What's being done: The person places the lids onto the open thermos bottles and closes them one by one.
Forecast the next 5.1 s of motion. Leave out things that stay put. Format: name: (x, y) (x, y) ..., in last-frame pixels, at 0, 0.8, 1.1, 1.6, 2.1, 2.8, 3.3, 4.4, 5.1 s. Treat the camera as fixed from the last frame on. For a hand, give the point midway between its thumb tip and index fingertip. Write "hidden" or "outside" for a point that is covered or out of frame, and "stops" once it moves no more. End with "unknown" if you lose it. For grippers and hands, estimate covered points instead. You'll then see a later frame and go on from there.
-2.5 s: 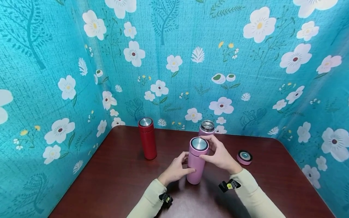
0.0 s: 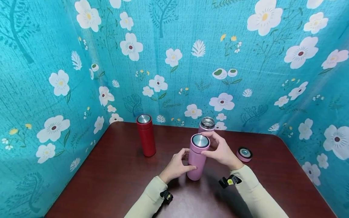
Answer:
pink thermos bottle: (197, 163) (197, 163) (197, 164) (196, 163) (192, 162) (177, 145) (173, 139) stops
pink lid with steel top: (200, 143) (200, 143) (200, 144) (199, 143) (194, 142) (176, 125) (172, 120) stops
left hand: (198, 160) (198, 160) (197, 160) (199, 159) (195, 157) (180, 140) (176, 135) (172, 137) (198, 143)
right hand: (205, 143) (207, 143) (207, 144) (206, 143) (210, 145) (217, 164) (223, 168) (224, 168) (237, 152)

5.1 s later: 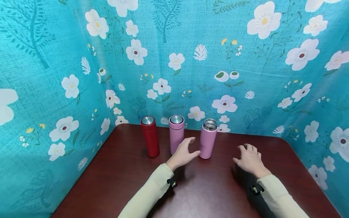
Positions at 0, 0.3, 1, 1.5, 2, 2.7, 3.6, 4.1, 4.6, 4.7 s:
pink thermos bottle: (208, 140) (208, 140) (208, 140) (207, 141) (206, 149) (205, 160) (204, 167) stops
pink lid with steel top: (247, 155) (247, 155) (245, 155) (244, 156) (239, 159) (232, 157) (228, 148) (229, 147) stops
left hand: (200, 144) (204, 137) (212, 134) (211, 138) (211, 145) (210, 157) (210, 165) (210, 164) (208, 165) (208, 166)
right hand: (239, 154) (243, 153) (248, 155) (247, 155) (241, 156) (231, 155) (230, 148) stops

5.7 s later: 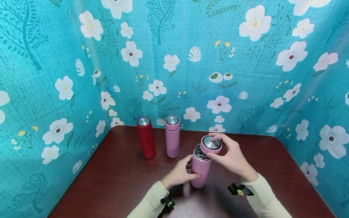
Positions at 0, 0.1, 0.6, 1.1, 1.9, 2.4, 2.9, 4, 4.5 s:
pink lid with steel top: (211, 145) (209, 145) (205, 146) (204, 149) stops
right hand: (212, 148) (211, 148) (206, 149) (205, 152) (206, 148) (207, 150) (209, 150) stops

